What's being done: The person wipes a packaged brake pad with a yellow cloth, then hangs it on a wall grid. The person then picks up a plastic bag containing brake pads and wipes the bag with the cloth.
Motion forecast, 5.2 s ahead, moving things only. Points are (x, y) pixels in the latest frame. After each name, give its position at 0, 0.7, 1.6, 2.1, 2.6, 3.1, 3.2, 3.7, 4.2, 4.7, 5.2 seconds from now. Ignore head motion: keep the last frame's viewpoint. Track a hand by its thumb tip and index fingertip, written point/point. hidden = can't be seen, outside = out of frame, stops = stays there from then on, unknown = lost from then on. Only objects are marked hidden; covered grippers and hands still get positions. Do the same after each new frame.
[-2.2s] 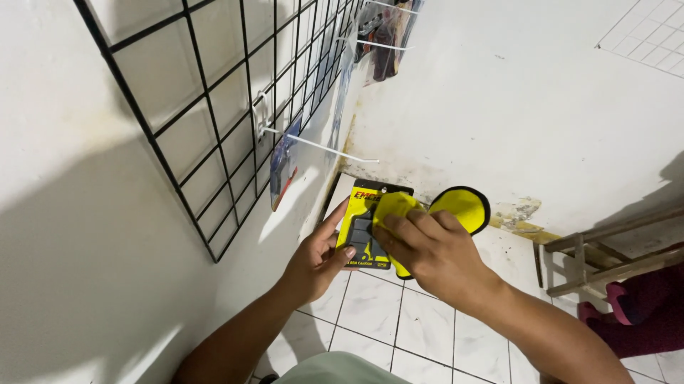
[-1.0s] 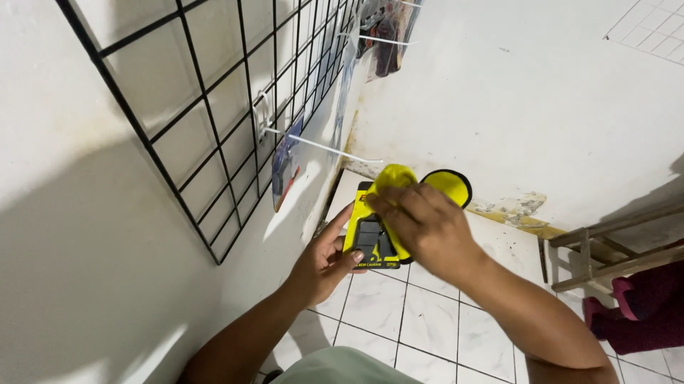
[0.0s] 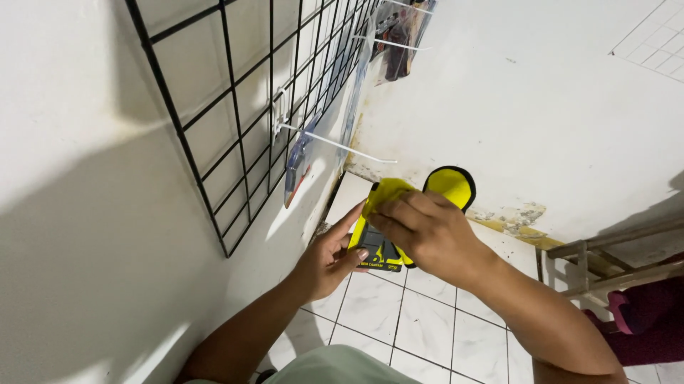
yellow and black brake pad package: (375, 236) (382, 229) (377, 214) (381, 213) (387, 223) (378, 217) (379, 221) (390, 231) (383, 223) (378, 221) (363, 208)
yellow cloth with black trim: (411, 195) (423, 188) (432, 201) (424, 209) (421, 244) (386, 286) (400, 284) (414, 262) (400, 273) (386, 280) (384, 265)
left hand: (364, 252)/(363, 200) (363, 259)/(365, 208) (355, 242)/(349, 193) (356, 239)/(346, 191) (363, 249)/(352, 202) (354, 247)/(345, 199) (357, 251)/(346, 202) (368, 262)/(363, 213) (362, 252)/(350, 206) (356, 251)/(348, 206) (364, 245)/(355, 217)
right hand: (375, 219)/(376, 223) (392, 195)/(386, 193) (413, 206)/(404, 204) (425, 198)/(414, 191) (428, 216)/(432, 205) (395, 262)/(406, 247) (411, 259)/(420, 244) (423, 234)/(424, 216) (403, 244)/(404, 225) (389, 256)/(391, 234) (389, 255)/(398, 235)

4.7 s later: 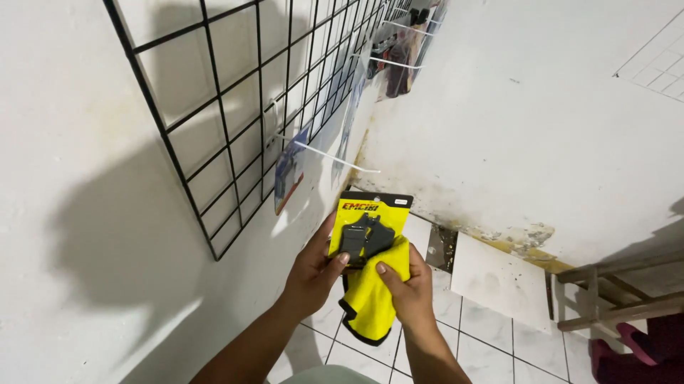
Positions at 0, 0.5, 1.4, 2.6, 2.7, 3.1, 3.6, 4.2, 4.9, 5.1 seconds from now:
yellow and black brake pad package: (368, 231) (354, 218) (353, 229) (358, 224) (355, 222) (354, 222) (360, 222) (361, 231) (366, 230) (361, 214)
yellow cloth with black trim: (376, 292) (375, 277) (390, 268) (395, 261) (392, 261) (386, 270) (390, 267) (396, 265) (404, 253) (392, 257)
left hand: (345, 261)/(338, 216) (353, 255)/(346, 227) (355, 262)/(339, 229) (360, 255)/(348, 223) (358, 255)/(345, 225) (357, 253)/(343, 224) (365, 252)/(351, 225) (365, 261)/(354, 234) (370, 261)/(363, 238) (364, 245)/(355, 221)
right hand: (380, 268)/(383, 246) (380, 267)/(390, 247) (399, 245)/(407, 231) (411, 239)/(414, 225) (407, 240)/(411, 228) (398, 251)/(401, 242) (403, 247)/(402, 239) (409, 243)/(409, 232) (425, 230)/(419, 223) (414, 232)/(413, 222)

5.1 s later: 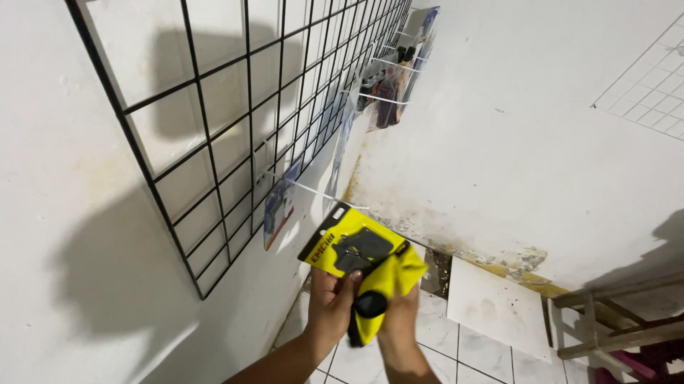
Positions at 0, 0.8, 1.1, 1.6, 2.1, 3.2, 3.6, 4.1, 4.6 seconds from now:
yellow and black brake pad package: (352, 245) (361, 247) (356, 241) (363, 252) (370, 274) (368, 263) (368, 258) (366, 259) (370, 264)
yellow cloth with black trim: (385, 288) (392, 286) (384, 294) (386, 307) (416, 303) (383, 319) (385, 311) (383, 313) (398, 295)
left hand: (355, 277)/(346, 252) (363, 281)/(352, 250) (357, 275)/(347, 246) (358, 285)/(348, 248) (346, 296)/(337, 240) (352, 284)/(340, 239) (352, 279)/(340, 233) (350, 275)/(339, 233) (354, 285)/(351, 242)
right hand: (405, 261)/(405, 251) (407, 263)/(405, 254) (393, 274)/(394, 262) (399, 285)/(402, 275) (435, 289)/(433, 280) (394, 297)/(400, 286) (393, 291)/(397, 280) (390, 296)/(394, 284) (404, 277)/(409, 266)

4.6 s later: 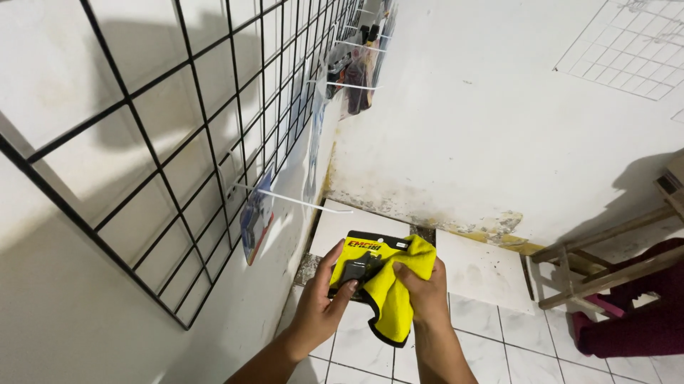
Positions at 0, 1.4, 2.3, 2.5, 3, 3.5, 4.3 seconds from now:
yellow and black brake pad package: (366, 263) (355, 264) (332, 284) (328, 296) (338, 278) (345, 293) (315, 314)
yellow cloth with black trim: (395, 287) (402, 273) (362, 279) (355, 282) (375, 292) (388, 294) (341, 298)
left hand: (352, 287)/(343, 243) (344, 281)/(335, 241) (335, 303)/(334, 258) (332, 304)/(326, 258) (333, 302)/(323, 260) (335, 315)/(330, 270) (318, 326)/(302, 265)
right hand: (400, 268)/(404, 257) (390, 258)/(390, 218) (361, 282)/(339, 246) (340, 276)/(341, 244) (367, 271)/(380, 234) (374, 278)/(368, 251) (327, 288)/(330, 261)

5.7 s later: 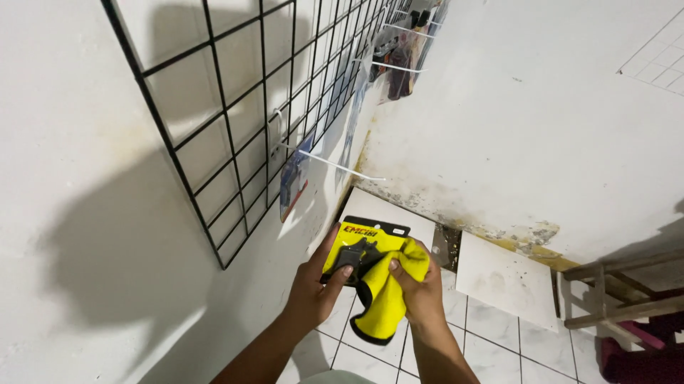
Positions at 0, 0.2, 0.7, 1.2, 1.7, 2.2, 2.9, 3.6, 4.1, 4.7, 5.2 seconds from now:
yellow and black brake pad package: (362, 253) (363, 258) (362, 263) (362, 265) (358, 232) (368, 224) (386, 227) (399, 223) (395, 231) stops
yellow cloth with black trim: (387, 292) (392, 285) (391, 291) (393, 289) (372, 288) (368, 277) (374, 273) (398, 262) (408, 290) (404, 289) (421, 301)
left hand: (346, 274)/(339, 228) (352, 282)/(348, 239) (348, 291)/(345, 244) (353, 292)/(351, 255) (347, 262)/(334, 220) (353, 253)/(343, 212) (358, 240)/(373, 222) (372, 235)/(373, 224) (368, 229)/(371, 220) (367, 233)/(380, 229) (362, 226)/(382, 228)
right hand: (391, 264)/(399, 240) (393, 257)/(402, 236) (389, 262)/(391, 237) (391, 264)/(396, 246) (379, 263)/(389, 229) (371, 259)/(398, 225) (363, 263)/(427, 214) (376, 262)/(439, 210) (406, 261)/(433, 215) (397, 265)/(434, 210) (426, 273)/(433, 251)

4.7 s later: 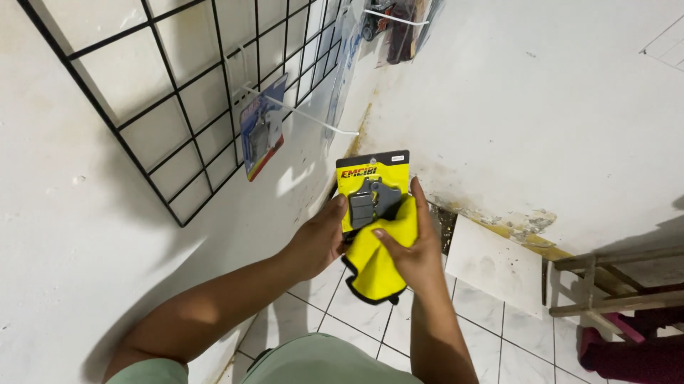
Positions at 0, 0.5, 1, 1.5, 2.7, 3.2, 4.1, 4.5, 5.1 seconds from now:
yellow and black brake pad package: (373, 195) (376, 196) (372, 193) (376, 203) (382, 209) (382, 208) (382, 202) (381, 200) (383, 196)
yellow cloth with black trim: (378, 257) (396, 271) (397, 276) (381, 271) (383, 270) (383, 269) (369, 267) (367, 269) (370, 261)
left hand: (341, 195)/(359, 194) (339, 189)/(362, 194) (335, 195)/(355, 189) (344, 212)/(367, 207) (351, 224)/(368, 204) (350, 223)/(365, 204) (341, 217)/(368, 211) (343, 216)/(369, 209) (350, 217)/(375, 206)
right hand: (373, 232)/(416, 175) (404, 243)/(413, 221) (387, 271)/(428, 235) (379, 245)/(397, 232) (383, 236)/(384, 230) (384, 234)/(385, 229) (366, 229)/(367, 223) (361, 234)/(361, 227) (366, 219)/(367, 213)

